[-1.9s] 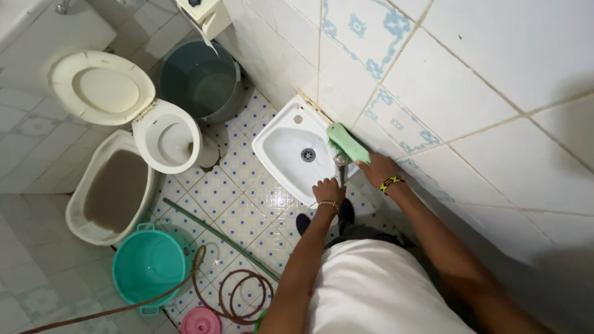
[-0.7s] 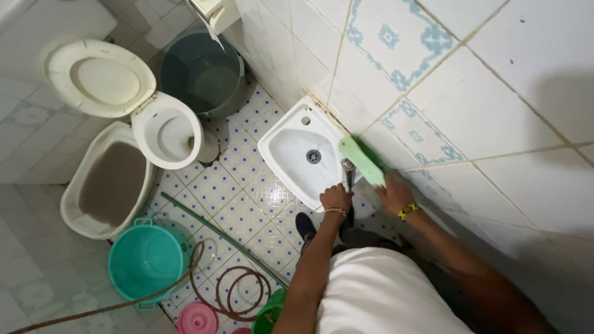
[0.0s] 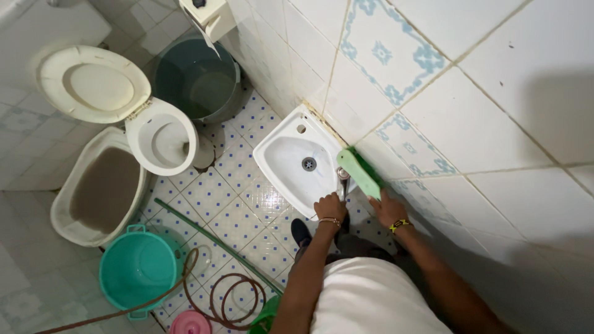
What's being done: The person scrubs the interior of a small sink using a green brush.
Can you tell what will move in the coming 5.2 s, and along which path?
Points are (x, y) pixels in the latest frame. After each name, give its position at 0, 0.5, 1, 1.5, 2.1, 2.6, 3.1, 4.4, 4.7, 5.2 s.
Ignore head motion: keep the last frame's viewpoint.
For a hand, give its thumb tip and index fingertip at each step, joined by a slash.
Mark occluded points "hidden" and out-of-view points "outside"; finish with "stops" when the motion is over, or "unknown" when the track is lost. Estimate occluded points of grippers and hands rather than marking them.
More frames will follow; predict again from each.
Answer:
green scrub brush: (359, 173) (349, 161) (324, 133) (326, 139) (348, 164) (338, 153) (340, 155) (339, 158) (322, 136) (354, 174)
left hand: (346, 203)/(336, 201) (346, 204)/(336, 202) (342, 197)/(332, 195) (272, 172)/(285, 169) (255, 192)/(265, 186) (248, 199)/(257, 192) (227, 221)/(230, 222) (233, 215)/(237, 216) stops
right hand: (368, 195)/(378, 188) (358, 185)/(369, 181) (331, 155)/(345, 151) (335, 161)/(349, 154) (360, 187)/(370, 182) (349, 175)/(360, 172) (352, 177)/(363, 172) (352, 180)/(361, 176) (332, 158)/(343, 158) (365, 195)/(375, 193)

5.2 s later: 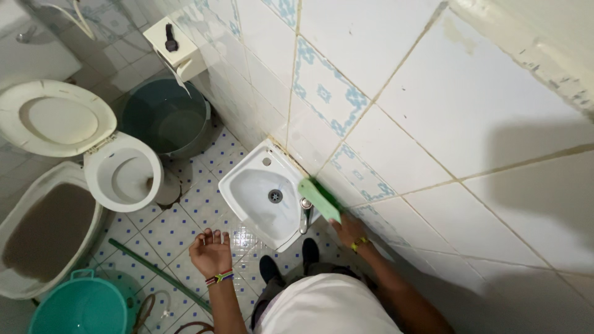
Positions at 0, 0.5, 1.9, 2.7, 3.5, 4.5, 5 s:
green scrub brush: (319, 199) (288, 167) (326, 201) (321, 196) (288, 165) (326, 199) (282, 153)
left hand: (198, 239)/(202, 239) (203, 243)/(208, 243) (200, 243)/(204, 244) (206, 241)/(209, 241) (206, 236)/(209, 237) (225, 230)/(230, 231) (248, 228)/(252, 231)
right hand: (330, 220)/(340, 218) (298, 186)/(309, 186) (338, 221)/(349, 224) (333, 216)/(341, 217) (299, 185)/(309, 188) (337, 219)/(345, 216) (292, 169)/(304, 174)

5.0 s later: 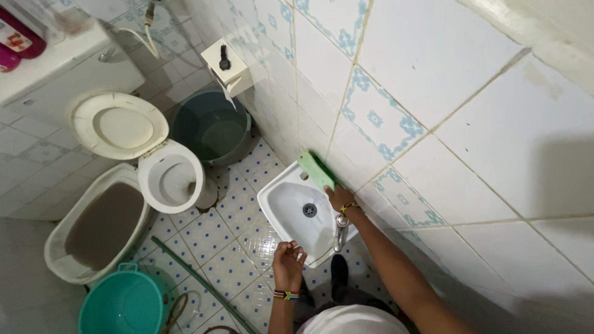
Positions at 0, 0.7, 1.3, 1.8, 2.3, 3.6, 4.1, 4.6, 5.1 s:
green scrub brush: (316, 172) (329, 187) (355, 218) (316, 168) (339, 200) (359, 214) (351, 200) (346, 203) (370, 243)
left hand: (284, 246)/(287, 249) (270, 240)/(272, 240) (278, 248)/(280, 248) (334, 241)/(325, 238) (288, 237)/(293, 237) (254, 248)/(262, 244) (252, 251)/(260, 248) (297, 240)/(299, 239) (347, 260)/(334, 252)
right hand: (326, 188)/(337, 193) (339, 206)/(348, 209) (367, 235)/(378, 241) (325, 184)/(336, 190) (350, 218)/(361, 225) (364, 239)/(371, 255) (357, 226)/(368, 239) (356, 228)/(364, 229) (382, 266)/(377, 285)

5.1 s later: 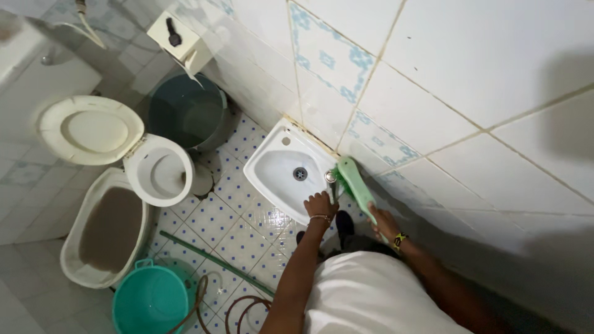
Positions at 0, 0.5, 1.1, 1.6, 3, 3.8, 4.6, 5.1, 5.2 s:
green scrub brush: (356, 185) (339, 211) (330, 196) (331, 194) (341, 165) (340, 161) (341, 167) (311, 157) (294, 153)
chrome swivel faucet: (331, 185) (323, 185) (318, 184) (322, 181) stops
left hand: (339, 206)/(326, 201) (308, 200)/(302, 197) (306, 205)/(301, 204) (290, 203)/(294, 193) (296, 195)/(297, 188) (288, 189)/(305, 181) (230, 209)/(249, 195) stops
right hand: (370, 204)/(369, 222) (340, 224)/(334, 238) (324, 208)/(314, 222) (325, 206)/(313, 221) (353, 173)/(367, 190) (355, 171)/(366, 180) (355, 175)/(367, 188) (322, 166)/(335, 171) (306, 166)/(320, 168)

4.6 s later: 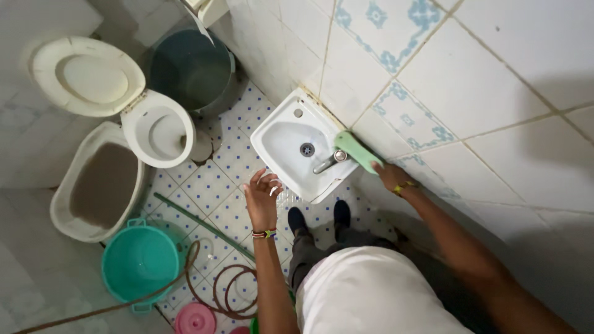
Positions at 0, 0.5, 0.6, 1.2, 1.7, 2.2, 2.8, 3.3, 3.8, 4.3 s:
green scrub brush: (357, 152) (325, 138) (308, 133) (298, 178) (305, 203) (309, 202) (317, 172) (308, 174) (307, 169) (303, 156)
chrome swivel faucet: (331, 161) (331, 161) (331, 161) (331, 161) (331, 165) (344, 172) (341, 162) stops
left hand: (244, 186)/(265, 172) (242, 184)/(265, 172) (245, 181)/(268, 170) (258, 178)/(263, 176) (314, 181)/(309, 179) (353, 197)/(349, 190) (282, 185)/(281, 175) (254, 191)/(253, 182) (261, 189)/(260, 180) (238, 169)/(253, 162)
right hand: (372, 162)/(381, 176) (337, 149)/(348, 155) (320, 148)/(333, 151) (302, 203)/(306, 207) (306, 222)/(316, 222) (315, 229)/(322, 229) (322, 190)/(324, 192) (316, 181)/(318, 177) (312, 184)/(313, 181) (309, 169)/(311, 164)

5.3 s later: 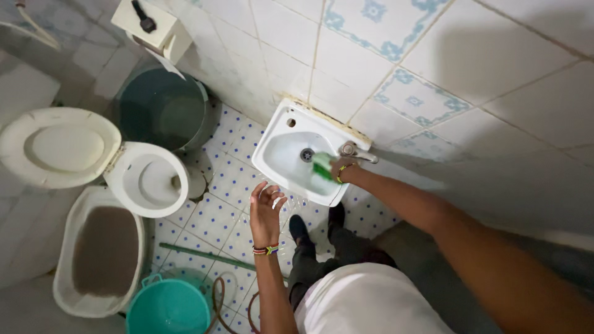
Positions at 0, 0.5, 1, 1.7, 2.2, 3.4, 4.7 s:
green scrub brush: (324, 166) (315, 166) (322, 172) (312, 168) (319, 172) (318, 161) (310, 165)
left hand: (252, 198)/(265, 183) (258, 195)/(271, 181) (253, 202)/(266, 186) (249, 200)/(263, 189) (364, 282)/(358, 256) (260, 205)/(262, 192) (257, 216)/(264, 203)
right hand: (333, 170)/(329, 160) (326, 183)/(318, 170) (334, 187)/(325, 178) (323, 183)/(319, 169) (363, 222)/(355, 205) (329, 174)/(330, 174) (316, 171)/(318, 166)

